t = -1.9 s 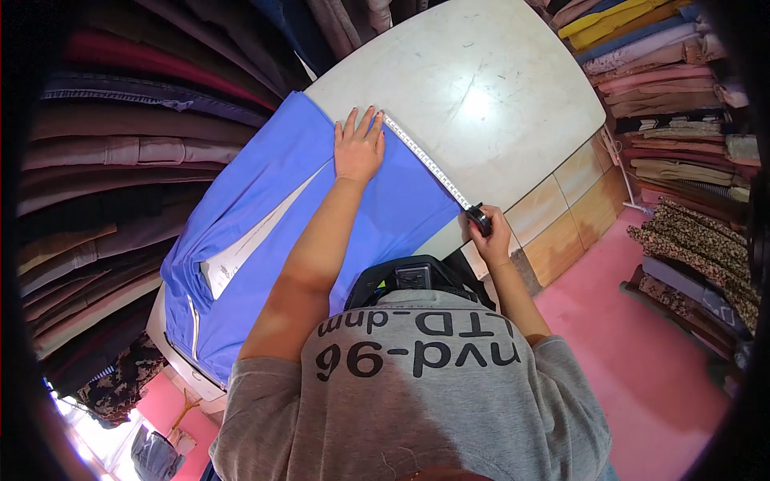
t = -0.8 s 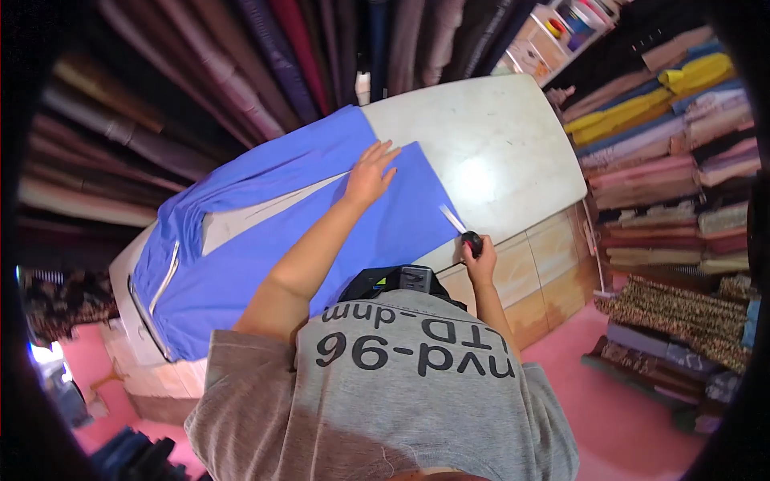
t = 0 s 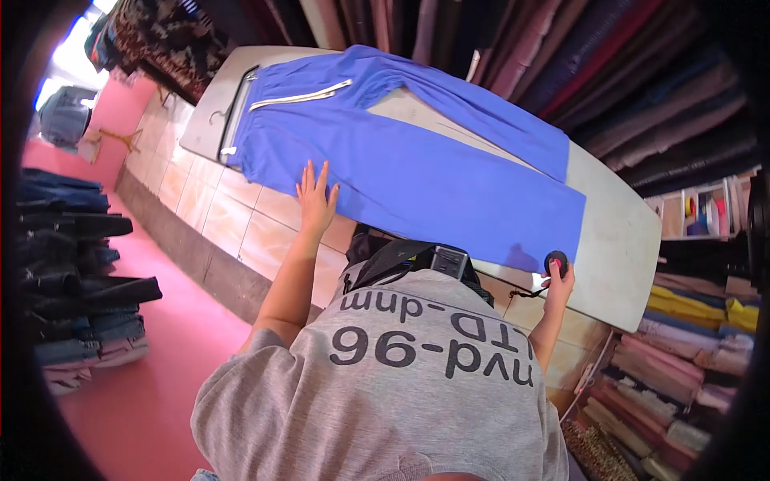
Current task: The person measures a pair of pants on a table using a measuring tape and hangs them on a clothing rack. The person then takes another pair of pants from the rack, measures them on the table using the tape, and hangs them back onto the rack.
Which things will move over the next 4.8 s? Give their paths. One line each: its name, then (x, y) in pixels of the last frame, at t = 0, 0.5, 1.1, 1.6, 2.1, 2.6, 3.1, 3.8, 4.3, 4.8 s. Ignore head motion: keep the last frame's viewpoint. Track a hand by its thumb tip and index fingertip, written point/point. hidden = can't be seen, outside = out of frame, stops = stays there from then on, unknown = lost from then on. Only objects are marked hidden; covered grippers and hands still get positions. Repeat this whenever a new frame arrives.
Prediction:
black retractable measuring tape: (556, 263) (384, 153) (301, 141) (280, 143) (281, 146) (283, 145) (306, 149) (340, 160) (368, 169) (396, 174)
left hand: (335, 186)/(324, 162) (250, 148)/(236, 132) (272, 141)/(284, 139) (243, 135)/(244, 135) (237, 139)/(235, 133) (241, 147)/(236, 134) (244, 151)/(236, 134) (246, 153)/(240, 136) (246, 151)/(240, 135) (252, 157)/(249, 134)
right hand: (552, 259)/(553, 258) (378, 155)/(383, 153) (296, 146)/(303, 137) (273, 150)/(277, 140) (277, 151)/(282, 142) unknown

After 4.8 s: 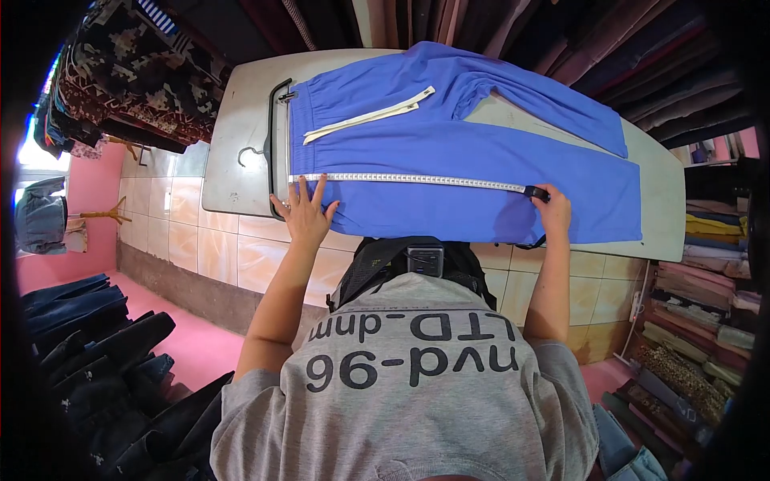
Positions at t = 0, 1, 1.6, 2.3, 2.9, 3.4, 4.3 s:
black retractable measuring tape: (538, 192) (594, 201) (621, 205) (652, 205) (652, 209) (652, 208) (664, 208)
left hand: (334, 202)/(321, 174) (362, 200)/(345, 174) unknown
right hand: (534, 199)/(539, 188) (577, 205)/(581, 193) (608, 208)/(611, 197) (632, 210)/(634, 200) (644, 214)/(645, 204) stops

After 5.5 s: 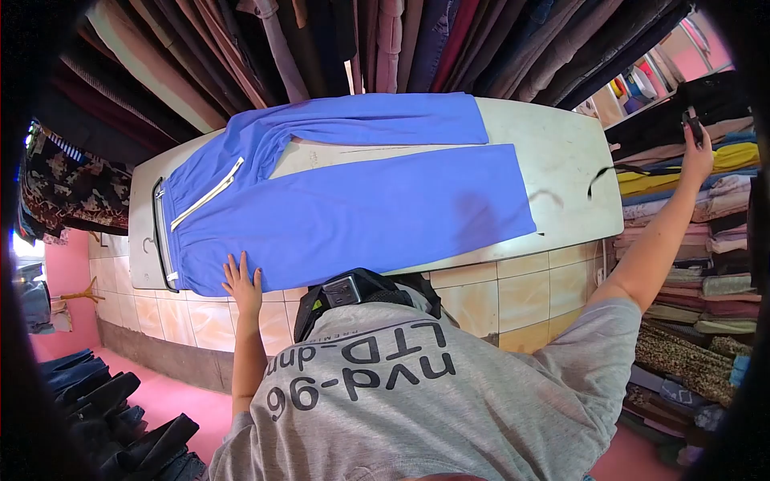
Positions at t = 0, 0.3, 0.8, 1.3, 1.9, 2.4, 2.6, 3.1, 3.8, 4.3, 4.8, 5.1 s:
blue drawstring pants on clip hanger: (301, 195) (301, 195) (301, 195) (281, 192) (213, 208) (166, 216) (142, 218) (59, 120) (58, 156) (89, 72) (65, 115) (177, 31)
black retractable measuring tape: (694, 125) (593, 167) (544, 195) stops
left hand: (257, 271)/(242, 252) (254, 275)/(241, 258) (196, 287)/(182, 283) (174, 271)/(164, 272) (119, 245)/(116, 247) (96, 212)/(90, 210) (81, 203)/(76, 194) (128, 231)/(120, 207) (145, 245)/(135, 226) unknown
right hand: (682, 124)/(688, 120) (592, 157)/(600, 163) (535, 189)/(551, 185) (363, 183)/(386, 169) (180, 173)/(183, 137) (107, 168)/(112, 167) (70, 164)/(80, 169) unknown

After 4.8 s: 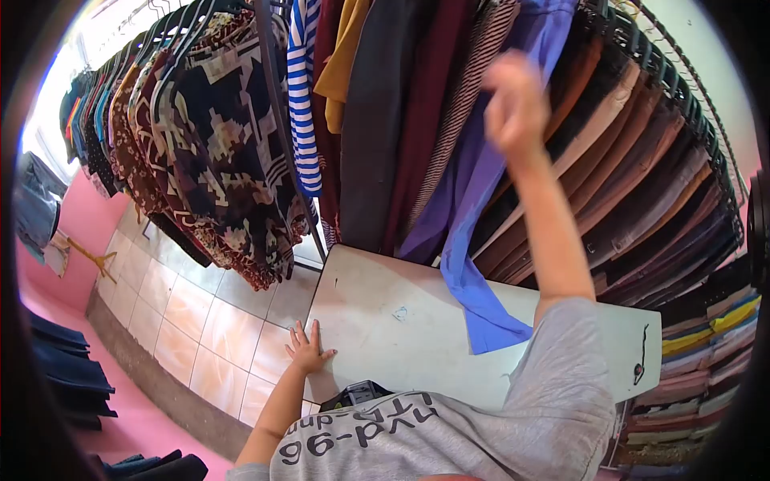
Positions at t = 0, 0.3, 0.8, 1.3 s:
blue drawstring pants on clip hanger: (484, 162) (497, 150) (485, 176) (471, 143)
right hand: (499, 90)/(499, 77) (472, 183)/(474, 170) (465, 253)/(466, 253) (419, 220)/(419, 222)

